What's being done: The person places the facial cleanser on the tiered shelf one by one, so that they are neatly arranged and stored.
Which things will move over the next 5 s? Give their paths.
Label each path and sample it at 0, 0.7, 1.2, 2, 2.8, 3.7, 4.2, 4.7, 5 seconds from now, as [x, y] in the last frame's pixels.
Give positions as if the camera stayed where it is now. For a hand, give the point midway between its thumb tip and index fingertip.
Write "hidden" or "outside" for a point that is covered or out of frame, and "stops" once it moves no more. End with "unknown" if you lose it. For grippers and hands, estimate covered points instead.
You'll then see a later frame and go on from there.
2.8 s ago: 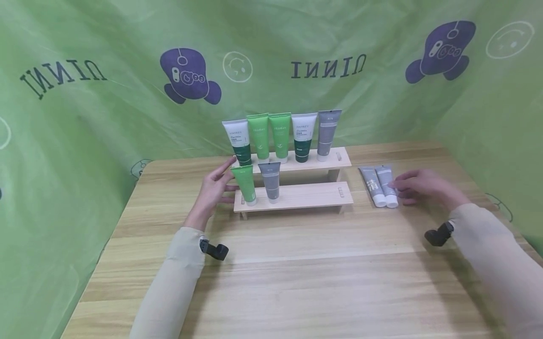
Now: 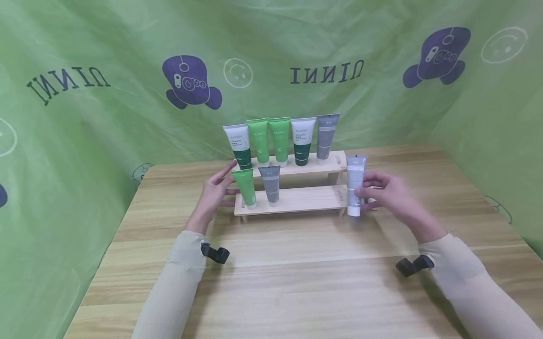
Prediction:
gray cleanser tube with small print: [356, 186] [315, 186] [300, 184] [296, 183] stops
right hand: [359, 188] [318, 188] [303, 185] [298, 184] [298, 185] [343, 189] [367, 186] [383, 182] [384, 183]

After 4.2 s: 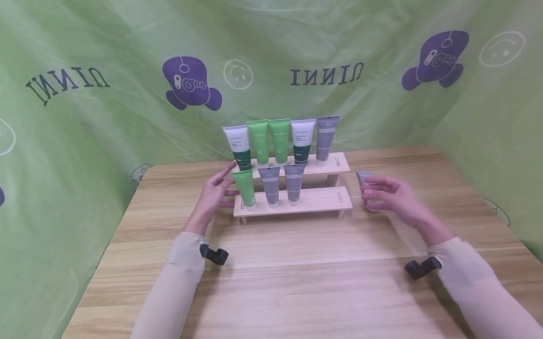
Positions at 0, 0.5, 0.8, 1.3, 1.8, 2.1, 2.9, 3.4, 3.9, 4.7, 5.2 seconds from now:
gray cleanser tube with bold white lettering: [367, 187] [367, 187] [367, 187] [367, 187] [363, 189] [363, 188] [372, 193] [373, 190] [357, 190] [321, 185] [318, 182]
right hand: [367, 188] [383, 184] [383, 185] [376, 186] [370, 188] [369, 188] [379, 190] [381, 189] [366, 189] [327, 186] [321, 182]

